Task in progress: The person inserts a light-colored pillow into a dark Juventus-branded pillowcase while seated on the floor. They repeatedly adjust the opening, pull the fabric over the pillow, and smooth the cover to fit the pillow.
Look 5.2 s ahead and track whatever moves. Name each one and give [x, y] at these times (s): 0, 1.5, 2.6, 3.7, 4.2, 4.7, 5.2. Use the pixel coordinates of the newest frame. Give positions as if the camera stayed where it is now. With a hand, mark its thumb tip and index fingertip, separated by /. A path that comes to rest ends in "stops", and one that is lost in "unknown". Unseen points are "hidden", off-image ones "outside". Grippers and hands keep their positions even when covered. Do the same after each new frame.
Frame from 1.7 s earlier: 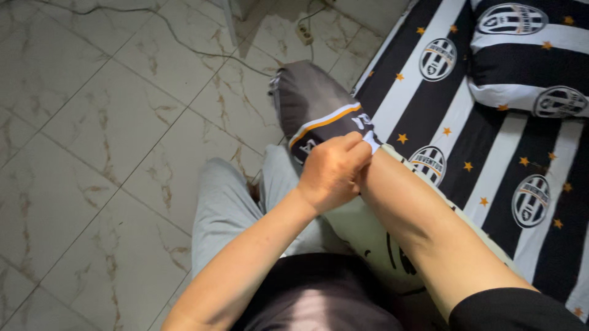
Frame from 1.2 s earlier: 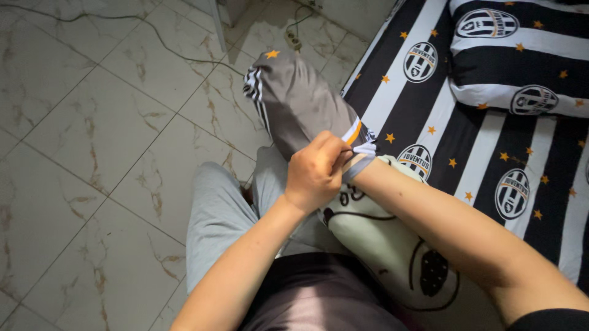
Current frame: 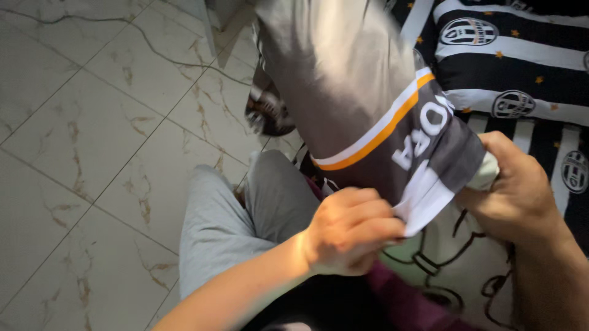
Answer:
dark Juventus pillowcase: [354, 106] [301, 115] [298, 126] [318, 135] [319, 136] [321, 127] [331, 109]
cream cartoon-print bolster pillow: [451, 253] [390, 236] [360, 240] [389, 233] [403, 234] [391, 238] [391, 232]
left hand: [382, 238]/[391, 232] [330, 158]/[327, 158] [345, 184]/[341, 180] [269, 98]/[246, 95] [259, 110]/[237, 109] [288, 147]/[287, 128] [329, 151]/[317, 128]
right hand: [445, 187]/[452, 155] [349, 187]/[345, 160] [283, 126]/[285, 114] [315, 165]/[308, 144] [414, 129]/[398, 134] [382, 149]/[381, 126] [370, 165]/[380, 125]

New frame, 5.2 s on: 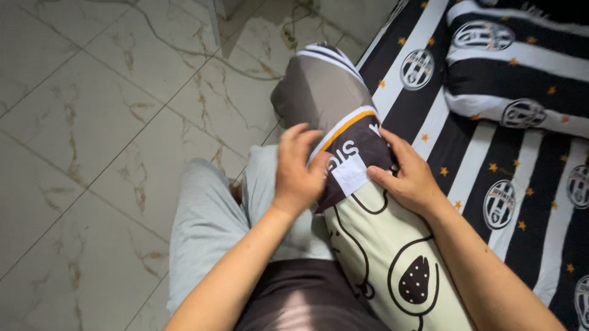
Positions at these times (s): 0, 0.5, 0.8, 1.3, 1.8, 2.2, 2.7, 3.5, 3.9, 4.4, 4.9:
dark Juventus pillowcase: [329, 115] [327, 115] [326, 115] [315, 110] [311, 121] [309, 119] [326, 141] [317, 136] [337, 115] [322, 121] [322, 117]
cream cartoon-print bolster pillow: [387, 241] [388, 253] [387, 252] [377, 244] [366, 244] [372, 241] [381, 255] [391, 256] [394, 265] [381, 256] [380, 256]
left hand: [326, 157]/[315, 134] [357, 191]/[363, 170] [360, 172]/[358, 170] [366, 150]/[361, 149] [353, 188]/[354, 183] [345, 170]/[339, 169] [319, 120]/[317, 95] [317, 161]/[291, 146] [317, 175]/[316, 156] [346, 191]/[349, 158] [349, 171]/[343, 167]
right hand: [367, 172]/[378, 133] [385, 185]/[392, 174] [367, 192]/[371, 172] [324, 156]/[332, 144] [285, 129]/[292, 115] [309, 153]/[315, 137] [331, 188]/[335, 168] [387, 158]/[370, 156] [368, 207]/[390, 149] [376, 189]/[385, 179] [368, 194]/[367, 176]

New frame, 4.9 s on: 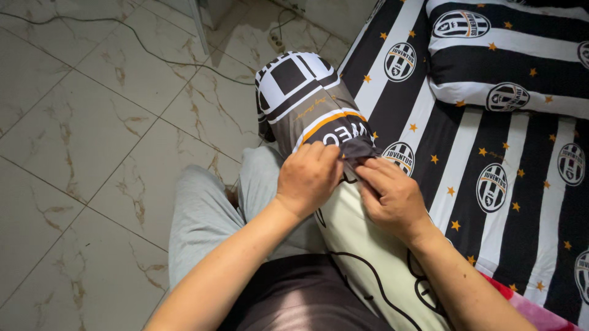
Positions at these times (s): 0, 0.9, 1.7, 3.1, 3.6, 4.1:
dark Juventus pillowcase: [308, 109] [302, 118] [314, 131] [327, 116] [317, 112] [317, 109]
cream cartoon-print bolster pillow: [373, 244] [361, 249] [373, 247] [406, 249] [382, 247] [375, 253]
left hand: [338, 161]/[332, 158] [350, 183]/[338, 183] [293, 118]/[293, 114] [315, 182]/[327, 168] [346, 201]/[337, 176] [341, 169]/[333, 167]
right hand: [358, 183]/[357, 165] [288, 131]/[290, 125] [312, 162]/[309, 150] [379, 186]/[377, 118] [370, 168]/[375, 161] [360, 204]/[349, 189]

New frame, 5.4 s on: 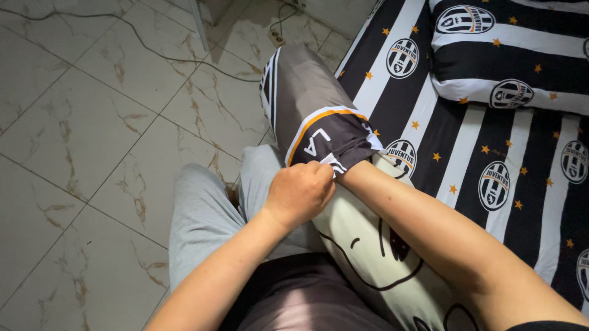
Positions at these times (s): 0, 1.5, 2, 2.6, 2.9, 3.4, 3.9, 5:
dark Juventus pillowcase: [313, 110] [304, 113] [311, 114] [313, 112] [315, 103] [307, 111] [306, 121] [314, 109]
cream cartoon-print bolster pillow: [373, 244] [377, 234] [385, 229] [385, 229] [386, 228] [389, 230] [395, 234] [400, 230]
left hand: [333, 179]/[322, 179] [336, 184]/[322, 187] [329, 188]/[316, 194] [337, 133]/[337, 128] [370, 172]/[356, 153] [352, 172]/[347, 168] [336, 214]/[335, 201] [342, 178]/[337, 166]
right hand: [305, 154]/[307, 148] [313, 158]/[313, 145] [374, 165]/[381, 143] [389, 141]/[385, 135] [392, 140]/[388, 132] [391, 134]/[368, 146] [363, 145]/[356, 121] [375, 185]/[387, 149]

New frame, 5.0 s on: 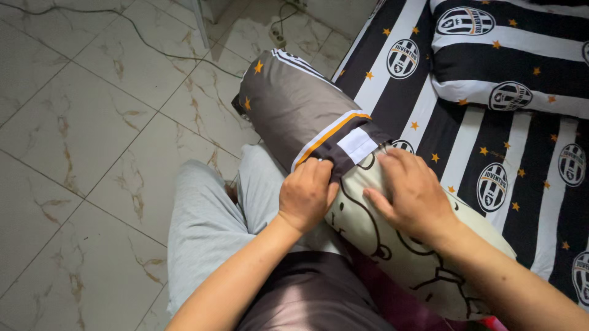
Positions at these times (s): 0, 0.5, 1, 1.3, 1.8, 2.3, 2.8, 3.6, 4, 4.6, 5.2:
dark Juventus pillowcase: [306, 112] [291, 110] [289, 109] [298, 111] [285, 114] [284, 121] [301, 104] [284, 112] [286, 110] [285, 111] [281, 113]
cream cartoon-print bolster pillow: [391, 234] [381, 223] [367, 219] [362, 213] [376, 220] [387, 208] [395, 224] [374, 230] [375, 231] [370, 234] [353, 229]
left hand: [334, 181]/[329, 169] [333, 161]/[331, 164] [324, 160]/[322, 163] [318, 156]/[315, 153] [317, 160]/[313, 158] [318, 189]/[315, 181] [322, 205]/[319, 194] [300, 197]/[300, 166] [330, 179]/[318, 162] [326, 157]/[324, 155] [321, 152]/[316, 158]
right hand: [366, 189]/[378, 153] [313, 163]/[312, 157] [260, 123]/[261, 121] [262, 126]/[263, 125] [316, 174]/[316, 172] [381, 182]/[375, 157] [400, 201]/[404, 180] [350, 152]/[340, 140] [350, 144]/[352, 142] [317, 173]/[326, 172] [265, 135]/[272, 135]

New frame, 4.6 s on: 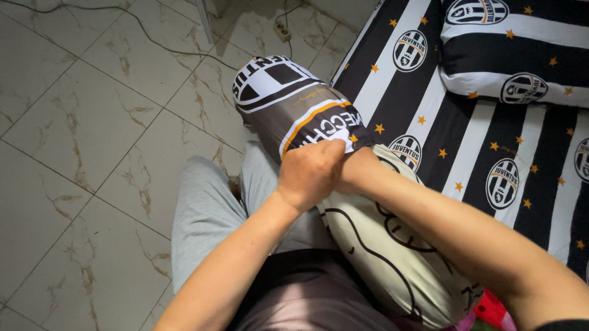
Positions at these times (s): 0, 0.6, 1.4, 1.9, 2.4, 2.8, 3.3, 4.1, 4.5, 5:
dark Juventus pillowcase: [296, 110] [293, 112] [300, 118] [305, 126] [322, 103] [311, 115] [314, 107] [301, 102] [292, 100] [296, 98]
cream cartoon-print bolster pillow: [382, 234] [364, 229] [380, 231] [388, 225] [409, 249] [395, 248] [392, 240] [375, 222] [364, 219] [368, 221]
left hand: [338, 157]/[336, 155] [333, 152]/[327, 158] [335, 168]/[332, 164] [331, 176]/[328, 170] [330, 220]/[328, 208] [329, 195]/[318, 167] [336, 173]/[334, 174] [322, 147]/[322, 148] [329, 131]/[332, 125] [360, 142]/[363, 136]
right hand: [328, 172]/[337, 172] [276, 134]/[283, 133] [342, 194]/[340, 185] [365, 160]/[359, 147] [384, 199]/[388, 169] [350, 190]/[368, 155] [346, 199]/[348, 184] [301, 140]/[306, 141] [304, 144]/[309, 143] [300, 150]/[305, 149]

